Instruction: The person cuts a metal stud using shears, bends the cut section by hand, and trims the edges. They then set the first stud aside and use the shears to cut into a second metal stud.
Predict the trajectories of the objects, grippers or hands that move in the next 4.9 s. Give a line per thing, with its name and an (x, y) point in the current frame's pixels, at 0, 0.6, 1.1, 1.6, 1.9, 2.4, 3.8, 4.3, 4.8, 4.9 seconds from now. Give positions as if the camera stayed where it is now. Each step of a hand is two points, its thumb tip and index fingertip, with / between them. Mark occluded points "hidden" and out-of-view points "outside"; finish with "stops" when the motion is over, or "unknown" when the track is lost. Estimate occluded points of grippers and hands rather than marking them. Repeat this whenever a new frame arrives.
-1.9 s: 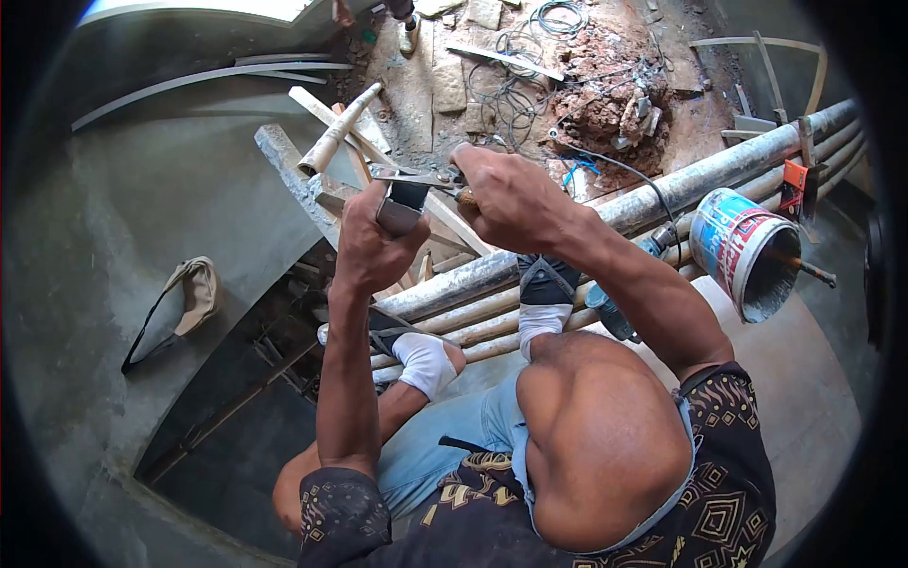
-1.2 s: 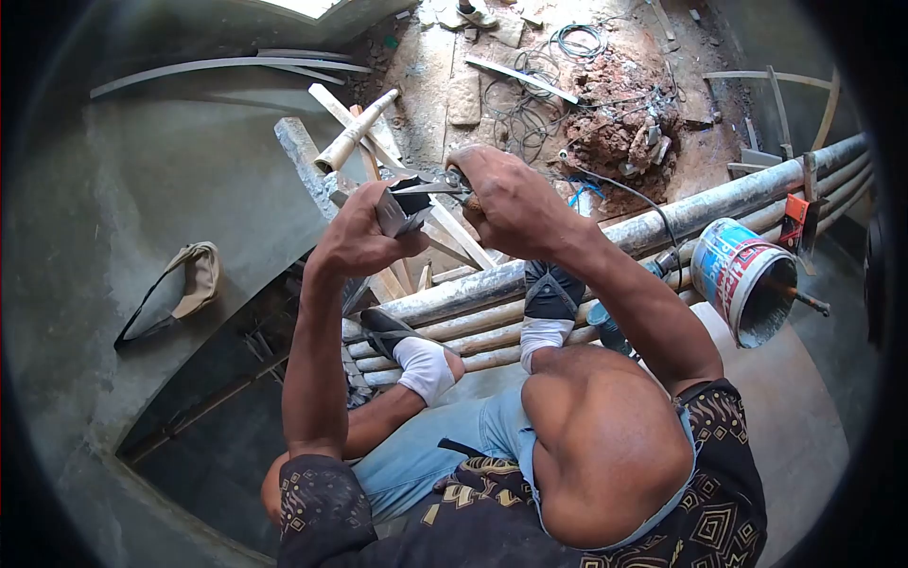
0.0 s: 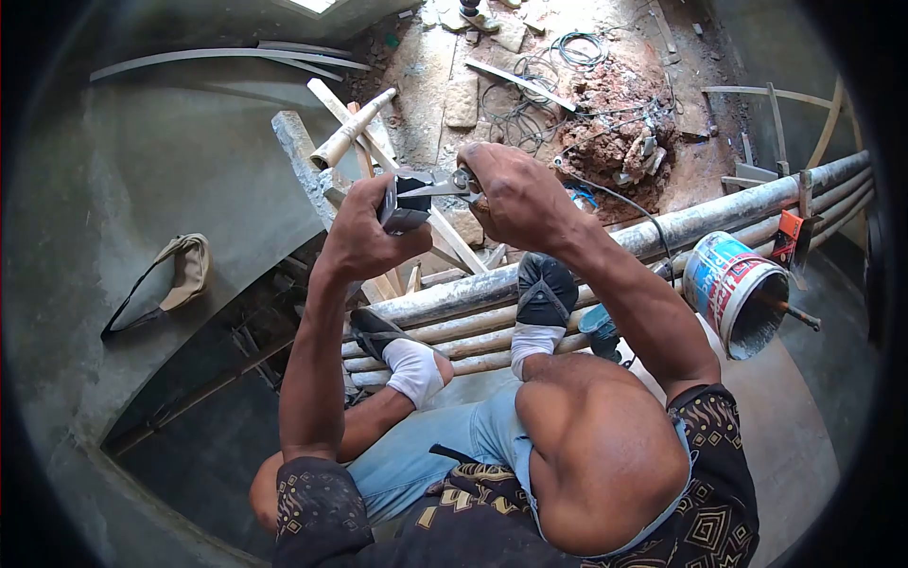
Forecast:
long grey metal stud: (403, 212) (409, 219) (401, 202) (387, 196) (372, 200) (364, 205) (354, 208) (356, 220) (360, 202) (363, 203)
metal shears: (460, 183) (462, 192) (467, 185) (462, 177) (454, 177) (444, 182) (439, 181) (430, 186) (429, 180) (426, 179)
left hand: (428, 231)/(418, 207) (426, 241)/(421, 225) (435, 207)/(414, 172) (424, 202)/(404, 187) (409, 221)/(388, 206) (397, 239)/(382, 219) (392, 222)/(376, 211) (388, 251)/(376, 230) (395, 197)/(373, 186) (400, 199)/(379, 191)
right hand: (477, 183)/(475, 169) (472, 192)/(476, 172) (476, 188)/(488, 181) (470, 177)/(483, 172) (463, 178)/(474, 168) (439, 193)/(459, 171) (441, 185)/(464, 174) (441, 184)/(454, 173) (435, 182)/(450, 168) (419, 190)/(443, 164)

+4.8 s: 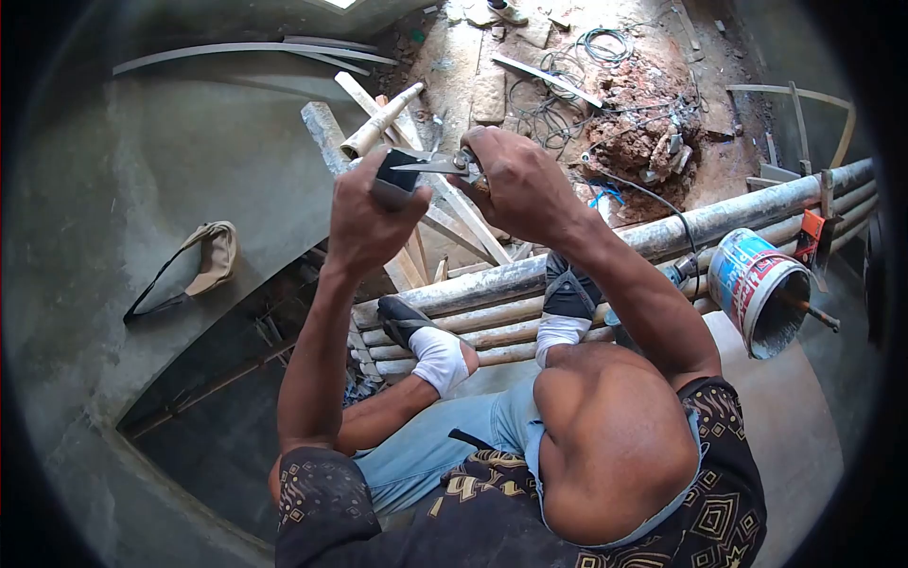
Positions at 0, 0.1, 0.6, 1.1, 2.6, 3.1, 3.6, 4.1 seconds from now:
long grey metal stud: (393, 186) (396, 186) (393, 187) (400, 194) (398, 208) (386, 206) (387, 196) (378, 188)
metal shears: (461, 166) (459, 165) (460, 164) (449, 165) (455, 175) (439, 172) (436, 163) (431, 149)
left hand: (428, 181)/(406, 171) (433, 184)/(412, 176) (426, 183)/(405, 183) (437, 197)/(421, 190) (406, 253)/(414, 224) (384, 253)/(406, 220) (384, 247)/(396, 219) (372, 234)/(390, 212)
right hand: (467, 168)/(481, 154) (451, 175)/(475, 151) (481, 163)/(481, 158) (462, 165)/(464, 149) (465, 180)/(476, 163) (448, 179)/(461, 164) (422, 174)/(450, 156) (421, 158)/(442, 140)

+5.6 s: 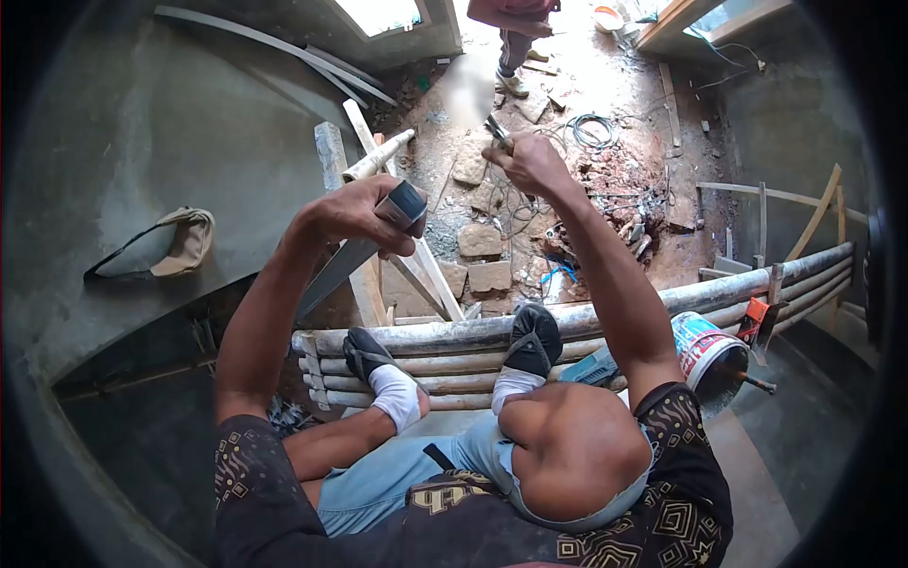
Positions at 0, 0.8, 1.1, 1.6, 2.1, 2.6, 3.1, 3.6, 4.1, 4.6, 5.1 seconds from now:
long grey metal stud: (355, 251) (215, 295) (238, 296) (286, 298) (293, 299) (273, 307) (251, 323) (260, 325) (254, 352) (264, 357) (262, 364)
metal shears: (501, 136) (512, 167) (576, 211) (579, 166) (457, 146) (380, 208) (265, 153) (340, 95) (273, 288) (267, 303) (278, 314)
left hand: (406, 253)/(409, 229) (265, 224)/(264, 196) (291, 222)/(279, 184) (369, 190)/(349, 156) (336, 245)/(326, 229) (321, 269)/(305, 255) (246, 344)/(268, 338) (250, 330)/(256, 324) (247, 355)/(251, 348) (258, 357)/(262, 352) (249, 364)/(256, 357)
right hand: (481, 147)/(510, 165) (503, 194)/(498, 176) (566, 224)/(561, 207) (576, 203)/(569, 183) (456, 206)/(459, 164) (357, 235)/(360, 202) (271, 199)/(288, 157) (344, 123)/(342, 81) (273, 305)/(276, 283) (279, 330)/(279, 306) (289, 339)/(287, 318)

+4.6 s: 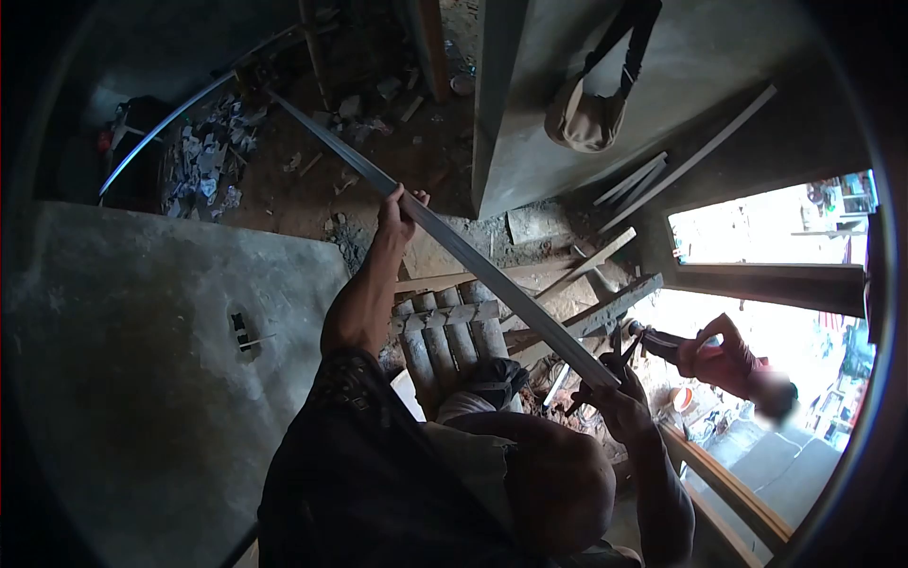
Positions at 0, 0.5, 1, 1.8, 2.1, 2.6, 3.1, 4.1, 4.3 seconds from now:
long grey metal stud: (454, 244) (434, 232) (445, 253) (481, 275) (472, 270) (470, 278) stops
metal shears: (619, 364) (588, 349) (550, 347) (572, 384) (564, 375) (550, 371) stops
left hand: (397, 179)/(404, 183) (387, 167)/(395, 174) (460, 252)/(470, 255) (537, 336)/(540, 316) (538, 349)/(535, 317) (538, 360)/(532, 320) (533, 366)/(526, 323) (530, 368)/(529, 331) (531, 367)/(530, 332)
right hand: (600, 385)/(600, 356) (566, 368)/(565, 337) (529, 350)/(528, 335) (568, 407)/(577, 379) (563, 393)/(571, 385) (549, 390)/(563, 394) (549, 387)/(563, 383) (546, 381)/(561, 383) (545, 389)/(559, 392)

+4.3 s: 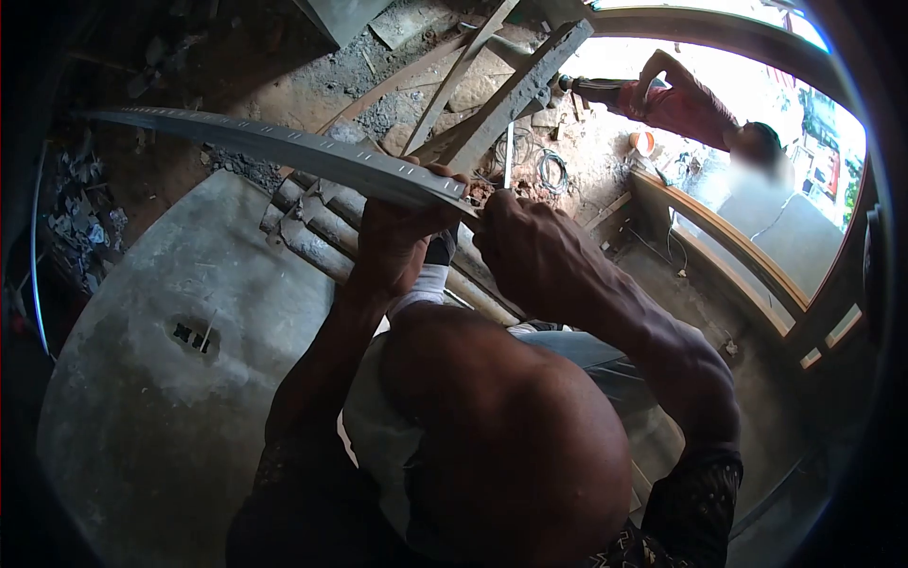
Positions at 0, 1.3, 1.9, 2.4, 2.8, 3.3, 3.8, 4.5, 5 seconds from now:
long grey metal stud: (305, 152) (294, 144) (299, 145) (300, 148) (292, 156) (290, 162) (289, 167) (286, 173) (279, 173)
metal shears: (474, 214) (487, 192) (485, 192) (485, 194) (518, 217) (483, 219) (485, 221) (478, 225) (475, 225)
left hand: (451, 211)/(426, 161) (435, 182)/(442, 157) (432, 182)/(440, 154) (431, 182)/(440, 155) (421, 205)/(418, 157) (416, 223)/(408, 160) (415, 228)/(412, 166) (416, 238)/(413, 176) (417, 229)/(419, 182)
right hand: (485, 236)/(507, 229) (494, 217)/(511, 217) (490, 213)/(515, 214) (497, 220)/(516, 222) (524, 240)/(536, 248) (490, 249)/(490, 249) (497, 260)/(502, 258) (496, 262)/(508, 264) (485, 268)/(511, 257)

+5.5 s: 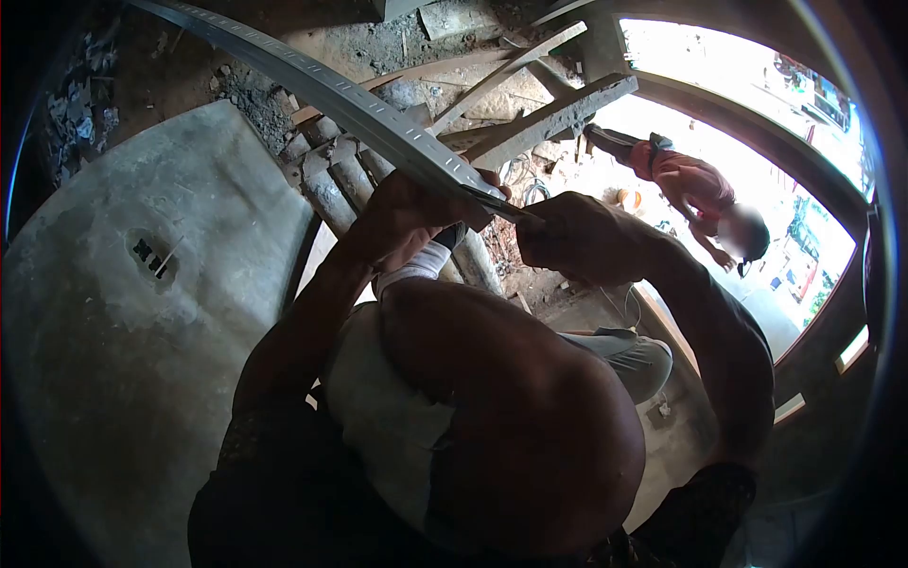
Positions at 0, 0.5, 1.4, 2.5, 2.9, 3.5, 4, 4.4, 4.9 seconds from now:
long grey metal stud: (340, 99) (341, 95) (346, 78) (349, 81) (354, 81) (355, 94) stops
metal shears: (516, 213) (508, 207) (544, 198) (514, 183) (539, 158) (530, 237) (511, 206) stops
left hand: (463, 210)/(478, 170) (465, 206)/(480, 169) (479, 191)/(489, 160) (485, 188)/(489, 161) (484, 181)/(489, 153) (446, 130)/(452, 135) (433, 145)/(437, 123) (439, 147)/(439, 133) (436, 145)/(441, 124)
right hand: (522, 250)/(539, 253) (516, 243)/(532, 250) (555, 197)/(571, 188) (526, 189)/(550, 180) (538, 177)/(556, 171) (529, 269)/(535, 261) (507, 235)/(512, 238) (503, 236)/(507, 239) (500, 235)/(508, 240)

